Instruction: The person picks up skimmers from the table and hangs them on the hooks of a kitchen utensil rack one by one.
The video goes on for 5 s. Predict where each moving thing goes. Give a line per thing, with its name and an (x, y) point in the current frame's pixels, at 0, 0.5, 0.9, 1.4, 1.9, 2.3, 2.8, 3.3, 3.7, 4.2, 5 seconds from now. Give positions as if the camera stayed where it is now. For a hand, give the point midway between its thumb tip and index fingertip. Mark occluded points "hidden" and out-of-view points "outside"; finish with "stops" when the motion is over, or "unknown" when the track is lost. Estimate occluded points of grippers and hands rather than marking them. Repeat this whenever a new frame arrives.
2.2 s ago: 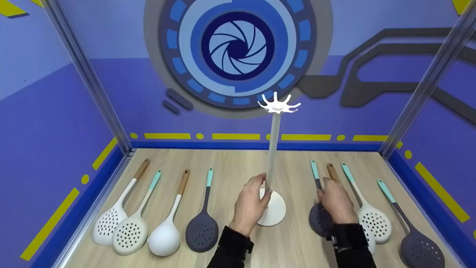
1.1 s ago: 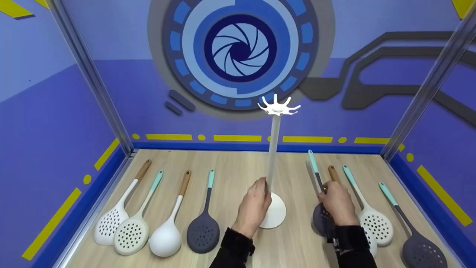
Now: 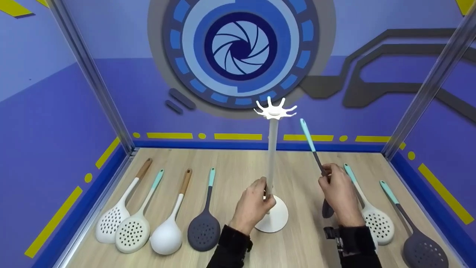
dark gray skimmer with teal handle: (322, 171) (322, 163) (326, 159) (328, 154) (328, 153) (328, 152) (328, 153) (324, 153) (319, 155) (309, 154) (301, 153)
left hand: (271, 192) (272, 195) (275, 203) (273, 203) (272, 200) (273, 202) (272, 199) (271, 199) (272, 203) (270, 201) (270, 197)
right hand: (325, 174) (325, 170) (329, 167) (332, 163) (332, 161) (332, 161) (333, 161) (330, 162) (324, 163) (315, 163) (307, 165)

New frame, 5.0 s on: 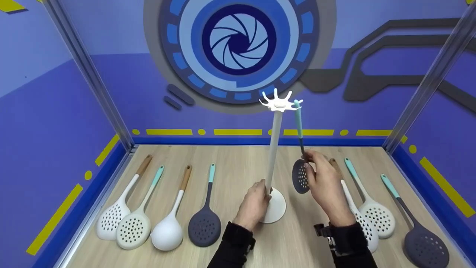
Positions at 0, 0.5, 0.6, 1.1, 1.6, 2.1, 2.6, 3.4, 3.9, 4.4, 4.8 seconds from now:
dark gray skimmer with teal handle: (302, 148) (298, 149) (297, 149) (293, 149) (289, 148) stops
right hand: (308, 160) (302, 162) (301, 162) (298, 163) (298, 164) (308, 165) (315, 172) (332, 181) (340, 185) (342, 191) (342, 194)

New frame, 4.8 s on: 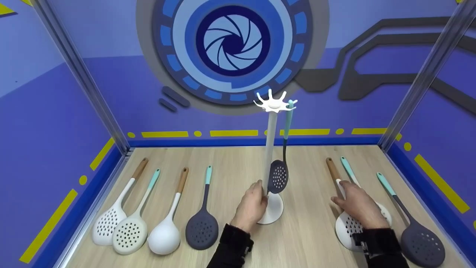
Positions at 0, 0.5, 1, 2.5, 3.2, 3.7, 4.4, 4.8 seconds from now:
white skimmer with wooden handle: (346, 199) (346, 200) (344, 199) (343, 184) (342, 177) (340, 170) stops
right hand: (339, 192) (344, 193) (343, 192) (342, 178) (341, 172) (341, 171) (341, 170) (337, 169)

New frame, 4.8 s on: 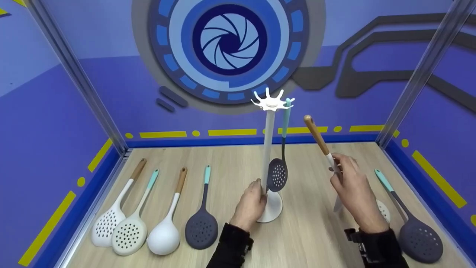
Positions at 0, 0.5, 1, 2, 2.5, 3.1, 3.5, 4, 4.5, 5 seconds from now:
white skimmer with wooden handle: (335, 167) (328, 162) (324, 153) (317, 139) (314, 135) (312, 131) (311, 131) (309, 132) (307, 133) (303, 135)
right hand: (335, 167) (328, 161) (325, 154) (317, 140) (315, 136) (312, 133) (311, 132) (308, 133) (307, 136) (303, 138)

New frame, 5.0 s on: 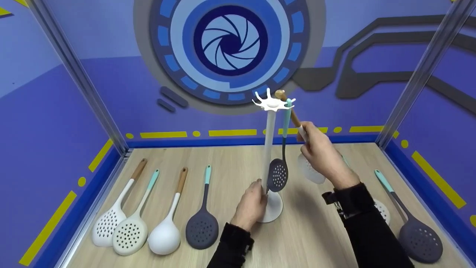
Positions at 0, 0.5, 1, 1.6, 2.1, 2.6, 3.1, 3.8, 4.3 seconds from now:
white skimmer with wooden handle: (303, 136) (301, 137) (296, 138) (291, 137) (288, 137) (282, 136) stops
right hand: (303, 139) (300, 139) (297, 140) (291, 140) (289, 141) (286, 142) (287, 143) (296, 149) (303, 153)

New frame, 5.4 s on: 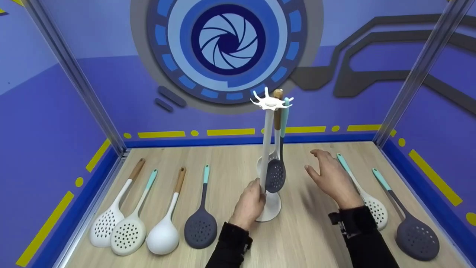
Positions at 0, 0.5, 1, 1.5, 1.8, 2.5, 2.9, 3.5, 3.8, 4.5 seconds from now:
right hand: (312, 161) (315, 165) (319, 169) (323, 172) (329, 173) (342, 176) (344, 179) (346, 181) (348, 182) (347, 185)

